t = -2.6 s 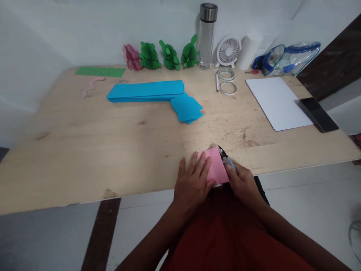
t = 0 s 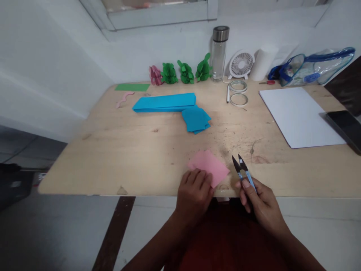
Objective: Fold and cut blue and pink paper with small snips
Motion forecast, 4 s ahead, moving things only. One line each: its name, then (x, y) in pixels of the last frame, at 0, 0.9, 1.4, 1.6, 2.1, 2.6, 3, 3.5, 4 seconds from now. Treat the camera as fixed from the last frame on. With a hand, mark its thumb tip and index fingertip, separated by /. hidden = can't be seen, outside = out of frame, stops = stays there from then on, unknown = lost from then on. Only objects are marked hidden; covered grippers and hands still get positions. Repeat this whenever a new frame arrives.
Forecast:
small blue-handled snips: (244, 172) (237, 160) (229, 151) (225, 138) (220, 136) (222, 140) (231, 137) (232, 138) (235, 150)
folded pink paper strip: (210, 168) (209, 168) (206, 160) (205, 148) (202, 139) (203, 143) (206, 147) (206, 150) (204, 153)
pile of pink paper squares: (211, 169) hidden hidden (203, 165) stops
left hand: (212, 184)/(212, 177) (219, 186)/(221, 184) (203, 178)/(206, 174) (206, 161)/(208, 158) (201, 156)/(203, 150) (203, 151)/(205, 150) (201, 151)/(201, 141) (204, 153)/(204, 141) (198, 156)/(200, 154)
right hand: (242, 180)/(236, 189) (234, 167)/(225, 166) (227, 158)/(219, 156) (223, 143)/(217, 144) (219, 141)/(214, 143) (222, 145)/(215, 147) (229, 143)/(223, 146) (230, 144)/(224, 147) (235, 156)/(230, 168)

